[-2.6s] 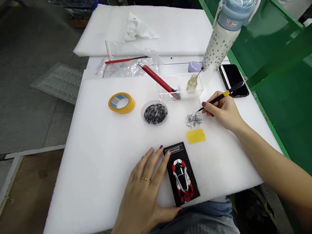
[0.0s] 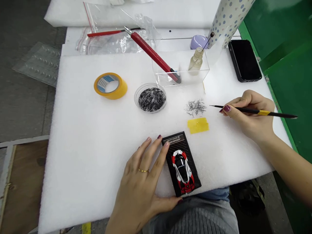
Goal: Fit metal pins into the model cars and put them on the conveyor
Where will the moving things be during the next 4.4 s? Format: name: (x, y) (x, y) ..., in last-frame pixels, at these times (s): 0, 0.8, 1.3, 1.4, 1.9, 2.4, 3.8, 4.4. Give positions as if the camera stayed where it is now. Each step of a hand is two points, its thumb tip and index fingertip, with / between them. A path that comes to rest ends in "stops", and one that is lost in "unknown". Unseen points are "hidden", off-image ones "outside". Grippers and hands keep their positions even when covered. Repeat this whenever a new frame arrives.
black tweezers with yellow band: (254, 112) (251, 115) (253, 135) (246, 140) (238, 137) (240, 135) (239, 133) (241, 131)
right hand: (220, 107)/(234, 111) (222, 108)/(231, 112) (217, 128)/(231, 132) (213, 133)/(226, 137) (207, 130)/(218, 134) (209, 129)/(219, 133) (207, 129)/(217, 132) (210, 125)/(220, 130)

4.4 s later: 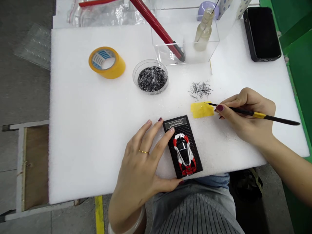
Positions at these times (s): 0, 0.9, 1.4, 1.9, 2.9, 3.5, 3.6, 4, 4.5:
black tweezers with yellow band: (253, 114) (258, 167) (240, 162) (235, 162) stops
left hand: (181, 171)/(173, 131) (187, 204)/(167, 145) (182, 205)/(166, 143) (181, 205)/(165, 143) (183, 213)/(164, 143) (182, 213)/(163, 143) (182, 211)/(163, 143) (183, 210)/(164, 142) (183, 209)/(164, 143)
right hand: (216, 107)/(227, 113) (218, 158)/(236, 165) (206, 155)/(222, 162) (204, 155)/(221, 163) (204, 156)/(223, 163) (203, 155)/(221, 164) stops

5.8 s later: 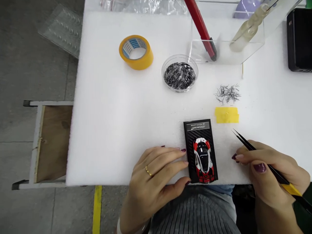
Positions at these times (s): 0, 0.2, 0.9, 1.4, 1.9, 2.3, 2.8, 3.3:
black tweezers with yellow band: (275, 174) (270, 180) (268, 175) (258, 179) (252, 187) (248, 181) stops
red and white model car on black base: (201, 153) (201, 153) (214, 150) (210, 158) (210, 162) stops
left hand: (189, 172)/(188, 168) (178, 165)/(182, 172) (171, 163)/(174, 167) (171, 164)/(176, 168) (172, 164)/(176, 167) (183, 171)/(192, 172) (205, 173)/(221, 171) (205, 171)/(221, 170)
right hand: (247, 160)/(240, 161) (237, 178)/(240, 175) (236, 165)/(248, 162) (230, 170)/(247, 171) (229, 175)/(243, 190) (228, 171)/(239, 180) stops

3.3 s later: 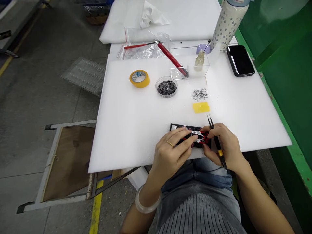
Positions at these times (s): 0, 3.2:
left hand: (188, 142)/(197, 137) (202, 144)/(188, 124)

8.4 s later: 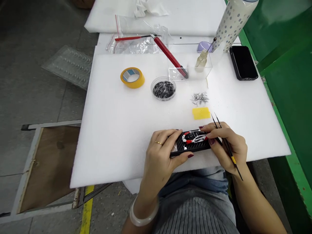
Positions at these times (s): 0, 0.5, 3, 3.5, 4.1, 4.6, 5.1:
black tweezers with yellow band: (228, 147) (229, 146) (272, 127) (262, 118) (246, 104) (228, 79) (250, 74)
clear round dish of metal pins: (163, 89) (163, 89) (163, 89) (163, 89) (164, 86) (170, 90) (171, 92)
right hand: (210, 141)/(206, 140) (211, 139)/(207, 139) (259, 118)/(259, 114) unknown

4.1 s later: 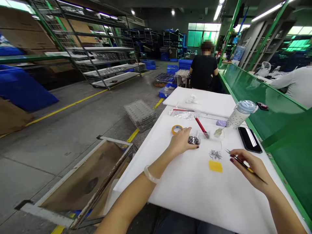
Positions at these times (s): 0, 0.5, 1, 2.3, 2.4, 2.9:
black tweezers with yellow band: (246, 167) (232, 147) (244, 148) (234, 144) (234, 144) (237, 144)
left hand: (198, 143)/(194, 130) (195, 151)/(193, 136) (196, 150)/(192, 136) (199, 164)/(193, 165) stops
right hand: (232, 157)/(230, 153) (222, 145)/(223, 148) (229, 144)/(232, 146) (221, 147)/(227, 150) (221, 147)/(227, 150) (223, 144)/(229, 149)

